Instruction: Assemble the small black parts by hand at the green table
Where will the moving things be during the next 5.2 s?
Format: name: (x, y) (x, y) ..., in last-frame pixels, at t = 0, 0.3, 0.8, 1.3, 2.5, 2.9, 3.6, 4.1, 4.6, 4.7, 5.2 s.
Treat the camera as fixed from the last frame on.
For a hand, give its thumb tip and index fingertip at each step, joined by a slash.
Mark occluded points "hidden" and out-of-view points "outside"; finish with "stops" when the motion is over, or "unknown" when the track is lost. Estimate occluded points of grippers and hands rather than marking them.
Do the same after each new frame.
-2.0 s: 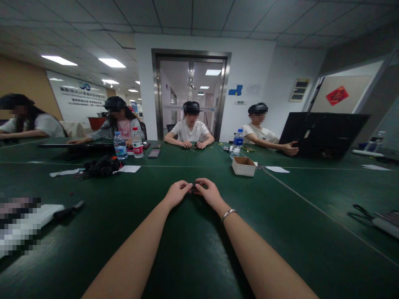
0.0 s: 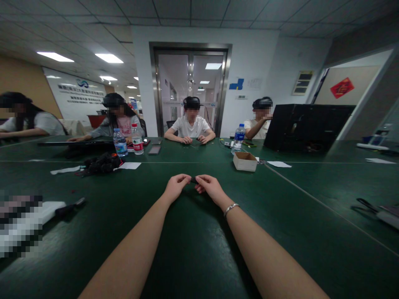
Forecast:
left hand: (192, 178)/(192, 179) (192, 180)/(192, 177) (192, 178)/(191, 180) (190, 175)/(189, 186) (192, 178)/(191, 173) (193, 181)/(191, 175) (191, 181)/(191, 180) (192, 182)/(190, 176) (190, 177)/(192, 184) stops

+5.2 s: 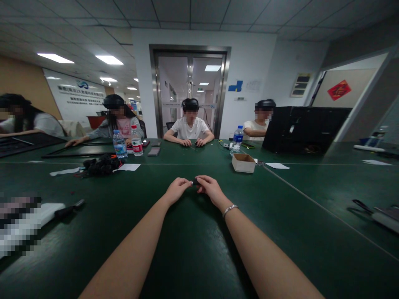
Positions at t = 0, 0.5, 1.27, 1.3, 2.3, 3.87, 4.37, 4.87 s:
black stick-shaped part with metal tip: (195, 182) (195, 182) (195, 182) (195, 183) (196, 183) (265, 192) (326, 209) (317, 203)
small dark metallic end piece: (80, 203) (80, 203) (80, 203) (80, 203) (80, 203) (80, 203) (83, 202) (88, 201)
left hand: (191, 183)/(191, 186) (191, 180)/(190, 192) (190, 179)/(190, 189) (190, 179)/(190, 190) (192, 182)/(191, 188) (137, 192)/(135, 184) (91, 203)/(89, 203) (88, 201)/(92, 201)
right hand: (196, 179)/(196, 178) (196, 179)/(195, 178) (196, 179)/(195, 179) (196, 179)/(195, 179) (197, 180)/(195, 179) (263, 192)/(264, 195) (318, 205)/(322, 207) (309, 199)/(310, 205)

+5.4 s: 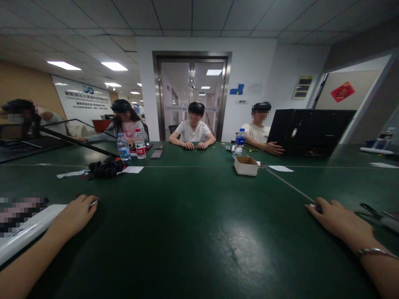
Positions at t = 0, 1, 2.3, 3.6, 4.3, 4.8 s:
small dark metallic end piece: (94, 203) hidden (194, 186) stops
left hand: (96, 203)/(97, 202) (190, 176)/(192, 174) (195, 185)/(196, 185) (195, 190)/(194, 185) (196, 190)/(192, 187) (195, 186)/(193, 186)
right hand: (309, 201)/(314, 208) (190, 189)/(191, 185) (200, 191)/(198, 186) (199, 189)/(196, 186) stops

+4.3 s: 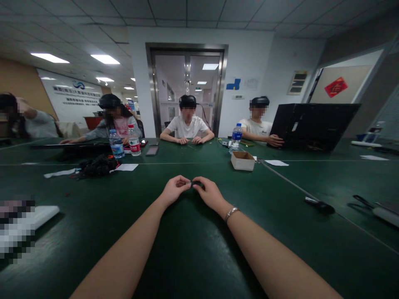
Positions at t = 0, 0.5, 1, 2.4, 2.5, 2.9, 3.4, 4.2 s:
left hand: (192, 186)/(188, 184) (191, 182)/(189, 183) (191, 185)/(190, 186) (191, 189)/(190, 177) (192, 186)/(190, 184) (190, 180)/(189, 189) (188, 179)/(189, 187) (191, 182)/(190, 189)

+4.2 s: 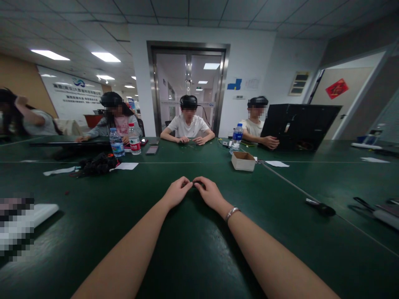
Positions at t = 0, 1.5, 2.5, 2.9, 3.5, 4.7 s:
black stick-shaped part with metal tip: (321, 207) (321, 207) (321, 207) (285, 200) (242, 191) (196, 188)
black stick-shaped part: (196, 184) (194, 184) (171, 181) hidden hidden hidden
small dark metallic end piece: hidden hidden (170, 174) (79, 200) (76, 203) hidden
left hand: (191, 181)/(190, 188) (190, 181)/(191, 188) (169, 170)/(172, 178) (92, 199)/(89, 196) (85, 199)/(80, 201) (82, 205)/(80, 204)
right hand: (195, 185)/(191, 183) (195, 184)/(192, 183) (197, 182)/(196, 174) (290, 195)/(294, 188) (242, 190)/(242, 190) (194, 187)/(194, 187)

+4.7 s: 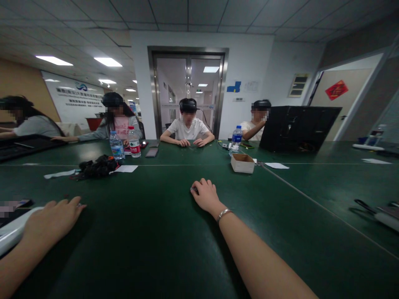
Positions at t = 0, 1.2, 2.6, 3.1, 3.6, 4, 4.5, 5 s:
black stick-shaped part with metal tip: (193, 191) (195, 189) (199, 186) stops
left hand: (80, 208)/(79, 207) (192, 190)/(196, 182) (191, 183)/(193, 187) (191, 182)/(192, 188) (192, 183)/(194, 183) stops

